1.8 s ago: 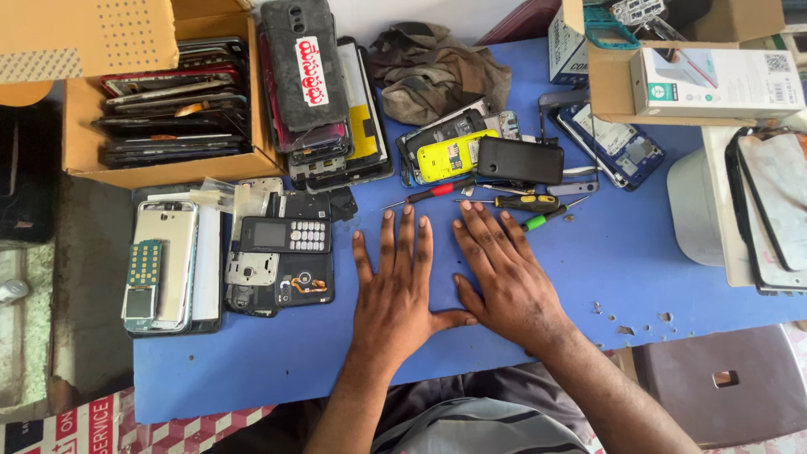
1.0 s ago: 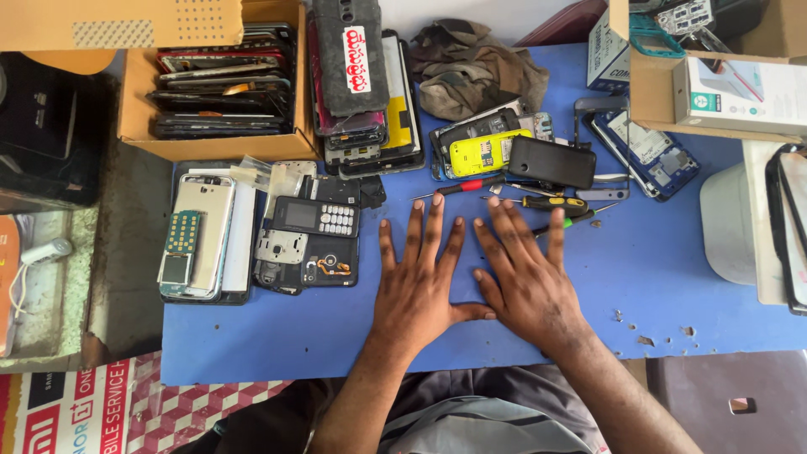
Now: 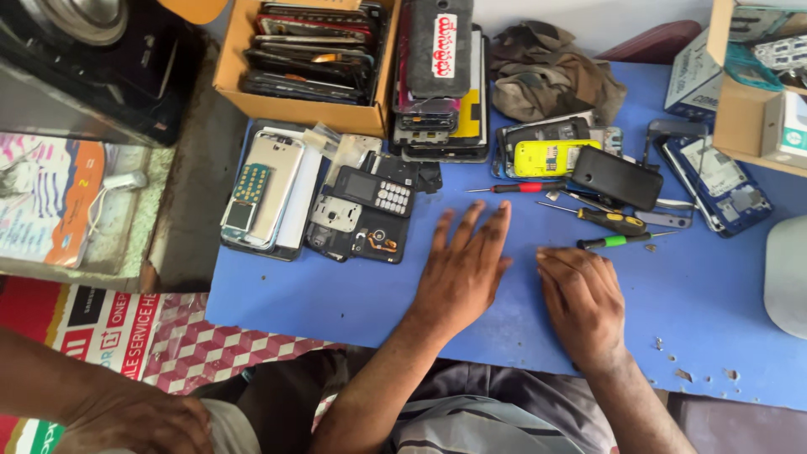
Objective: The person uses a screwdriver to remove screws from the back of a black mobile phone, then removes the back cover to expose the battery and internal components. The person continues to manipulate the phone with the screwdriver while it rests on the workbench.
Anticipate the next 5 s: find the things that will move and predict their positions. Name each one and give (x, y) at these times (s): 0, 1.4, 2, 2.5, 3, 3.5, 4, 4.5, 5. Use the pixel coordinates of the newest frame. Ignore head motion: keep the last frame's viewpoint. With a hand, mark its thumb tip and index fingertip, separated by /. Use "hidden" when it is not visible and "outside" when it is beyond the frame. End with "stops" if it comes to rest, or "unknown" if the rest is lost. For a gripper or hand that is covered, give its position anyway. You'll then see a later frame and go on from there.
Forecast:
black keypad phone: (373, 192) (373, 192) (373, 192) (373, 192) (373, 192) (385, 188) (420, 246) (433, 286) (420, 273)
black phone back cover: hidden hidden hidden hidden hidden hidden (413, 242) (439, 291) (430, 282)
left hand: (509, 260)/(503, 203) (553, 391)/(579, 299) (535, 449)/(556, 364) (402, 300)/(421, 288) (334, 257)/(321, 245) (371, 202)/(370, 168) (407, 257)/(407, 224) (415, 293)/(439, 273) (408, 290)/(428, 262)
right hand: (540, 268)/(543, 256) (495, 327)/(492, 276) (581, 358)/(579, 275) (444, 395)/(441, 354) (474, 297)/(478, 268) (449, 274)/(450, 253) (462, 301)/(459, 287) (628, 280)/(637, 256) (612, 299)/(617, 267)

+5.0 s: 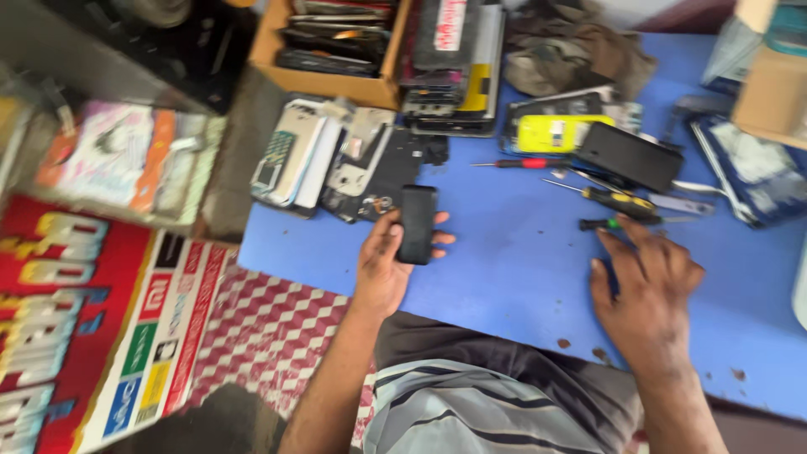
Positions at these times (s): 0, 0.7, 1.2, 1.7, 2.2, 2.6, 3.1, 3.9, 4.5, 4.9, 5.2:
black keypad phone: (416, 224) (399, 221) (398, 215) (357, 208) (415, 232) (406, 213) (384, 215) (380, 218) stops
black phone back cover: (416, 224) (399, 220) (398, 214) (358, 208) (416, 231) (407, 211) (383, 211) (379, 214) stops
green and black screwdriver: (627, 222) (625, 258) (638, 253) (624, 252) (750, 341) (543, 307) (491, 306) (480, 310) (476, 309) (479, 312) (475, 320)
left hand: (392, 226)/(418, 208) (381, 222)/(401, 212) (377, 221)/(393, 205) (341, 170)/(360, 160) (404, 239)/(419, 214) (400, 218)/(403, 193) (375, 211)/(384, 196) (368, 215)/(381, 201) stops
right hand: (596, 267)/(604, 234) (581, 273)/(592, 259) (574, 249)/(588, 249) (596, 259)/(619, 262) (723, 346)/(726, 338) (535, 301)/(541, 294) (485, 291)/(497, 283) (474, 291)/(485, 280) (470, 288)/(480, 277) (472, 291)/(482, 278) (465, 294)/(473, 280)

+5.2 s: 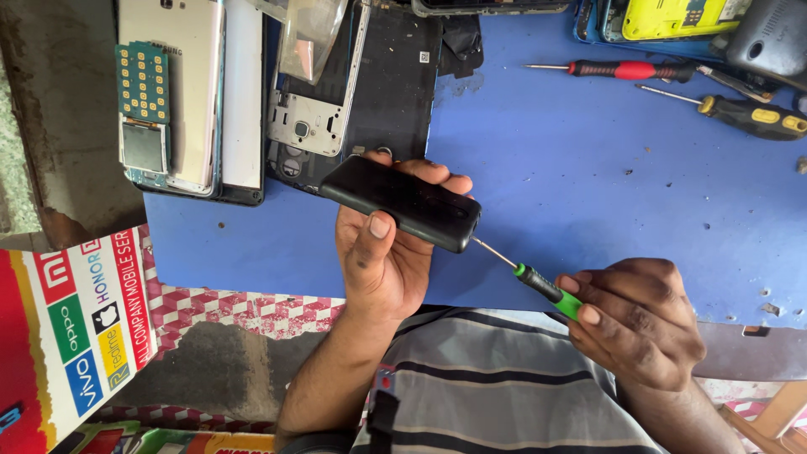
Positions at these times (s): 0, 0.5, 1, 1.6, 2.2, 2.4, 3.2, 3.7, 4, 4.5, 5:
black keypad phone: (400, 204) (395, 203) (400, 205) (408, 199) (416, 201) (416, 202) (414, 211) (414, 225) (416, 221) (460, 244) (425, 224)
black phone back cover: (400, 202) (396, 199) (400, 202) (408, 195) (416, 195) (417, 198) (415, 207) (415, 222) (416, 217) (461, 239) (425, 217)
green and black screwdriver: (550, 291) (533, 277) (526, 276) (531, 273) (533, 278) (531, 281) (534, 284) (542, 289) (541, 285) (526, 293) (547, 263)
left hand: (384, 220)/(390, 164) (385, 219)/(385, 164) (394, 222)/(390, 161) (414, 217)/(394, 157) (414, 215)/(365, 144) (417, 219)/(373, 149) (452, 249)/(377, 187) (452, 268)/(376, 198) (457, 265)/(380, 200) (502, 279)/(419, 212) (473, 247)/(388, 200)
right hand: (559, 295)/(585, 297) (538, 280)/(556, 266) (520, 273)/(538, 257) (529, 273)/(541, 258) (533, 277)/(543, 261) (536, 277)/(542, 264) (534, 278)/(549, 261) (538, 290)/(542, 266) (538, 271)/(555, 264) (541, 272)/(554, 262) (559, 268)/(559, 251)

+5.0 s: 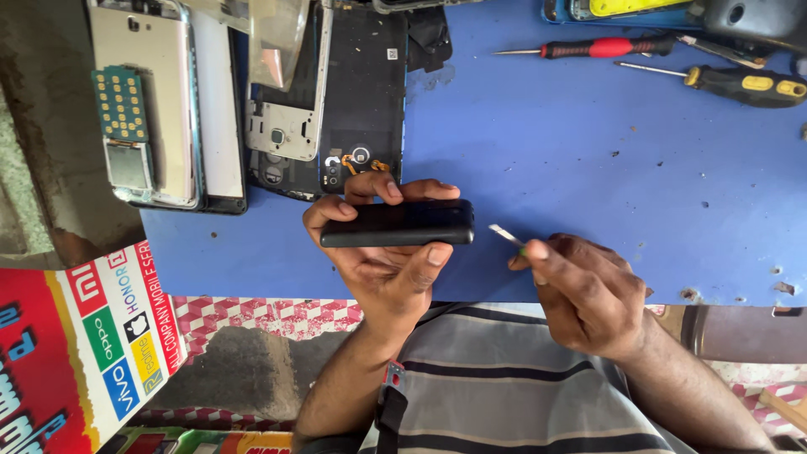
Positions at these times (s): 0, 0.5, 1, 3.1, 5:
black keypad phone: (397, 226) (396, 218) (395, 218) (461, 219) (470, 202)
black phone back cover: (397, 219) (396, 212) (395, 211) (463, 214) (471, 197)
left hand: (447, 245)/(359, 206) (446, 234)/(356, 200) (443, 232)/(349, 194) (501, 227)/(422, 181) (510, 223)/(436, 159)
right hand: (546, 259)/(536, 241) (542, 259)/(520, 240) (552, 261)/(519, 242) outside outside

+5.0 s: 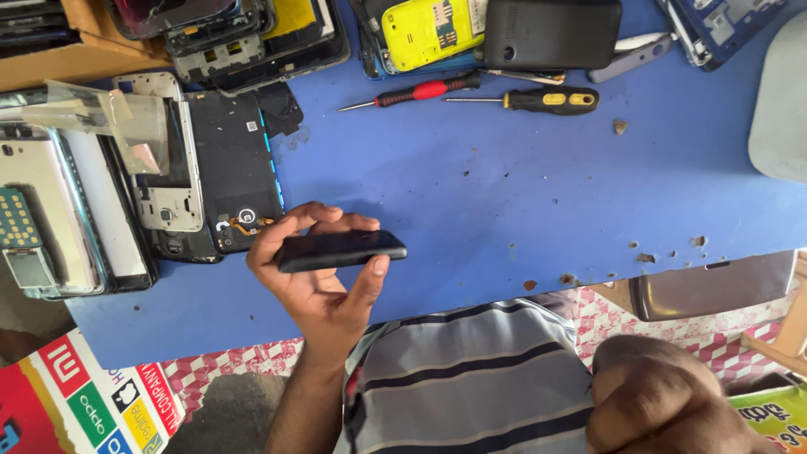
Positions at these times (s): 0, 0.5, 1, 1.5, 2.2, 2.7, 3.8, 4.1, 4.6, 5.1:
black keypad phone: (340, 252) (363, 186) (300, 206) (315, 205) (378, 203) (347, 185) (345, 186) (346, 188) (347, 187) (377, 216)
black phone back cover: (340, 247) (371, 177) (321, 205) (332, 206) hidden hidden hidden hidden hidden hidden
green and black screwdriver: hidden (606, 234) (682, 245) (671, 295) (494, 218) (445, 262) (436, 262) (440, 260) (436, 253) (436, 277)
left hand: (386, 260)/(297, 224) (395, 201)/(334, 139) (307, 202)/(269, 151) (298, 186)/(290, 135) (410, 222)/(375, 146) (372, 179)/(342, 125) (365, 171)/(350, 149) (354, 170)/(357, 162) (347, 172)/(356, 168) (395, 215)/(369, 156)
right hand: outside (529, 288)/(562, 263) (628, 268)/(628, 237) (720, 403)/(674, 277) (461, 227)/(455, 217) (453, 301)/(433, 254) (430, 264)/(422, 246) (433, 263)/(428, 247) (424, 254)/(419, 239) (431, 277)/(431, 259)

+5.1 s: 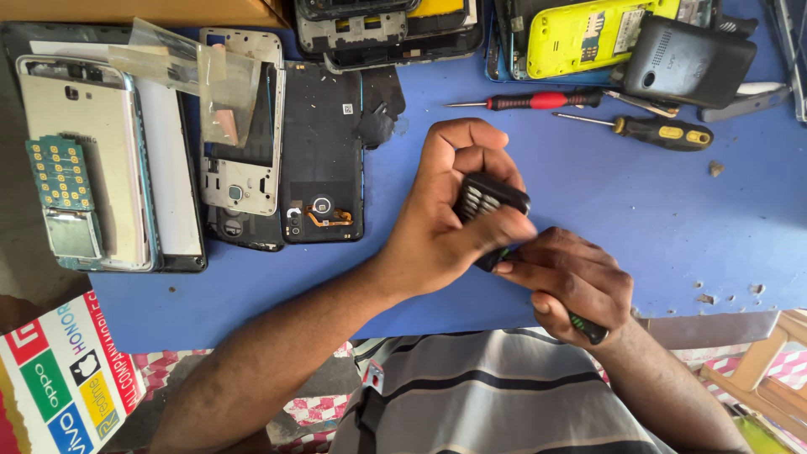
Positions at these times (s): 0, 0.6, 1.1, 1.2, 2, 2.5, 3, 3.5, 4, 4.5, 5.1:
black keypad phone: (492, 219) (482, 201) (483, 219) (474, 223) (448, 177) (436, 191) (505, 225) (520, 201) (523, 206) (534, 253) (507, 248)
black phone back cover: hidden (500, 225) (499, 201) (497, 196) (488, 150) (485, 166) (466, 119) stops
green and black screwdriver: (536, 293) (548, 270) (562, 250) (567, 237) (583, 224) (572, 228) (601, 246) (654, 237) (662, 237) (671, 253) (797, 345)
left hand: (520, 222)/(489, 151) (518, 194)/(489, 125) (518, 214)/(512, 130) (510, 212)/(511, 126) (437, 150)/(454, 80) (408, 163)/(446, 107) (507, 207)/(507, 172) (527, 220)/(497, 176) (522, 251)/(513, 166) (516, 282)/(518, 220) (491, 289)/(499, 224)
right hand: (540, 294)/(522, 271) (546, 281)/(532, 255) (533, 256)/(551, 223) (534, 246)/(553, 219) (531, 234)/(548, 220) (504, 249)/(536, 227) (518, 273)/(567, 249) (572, 244)/(613, 240) (587, 240)/(627, 237) (610, 261)/(636, 250) (762, 383)/(806, 321)

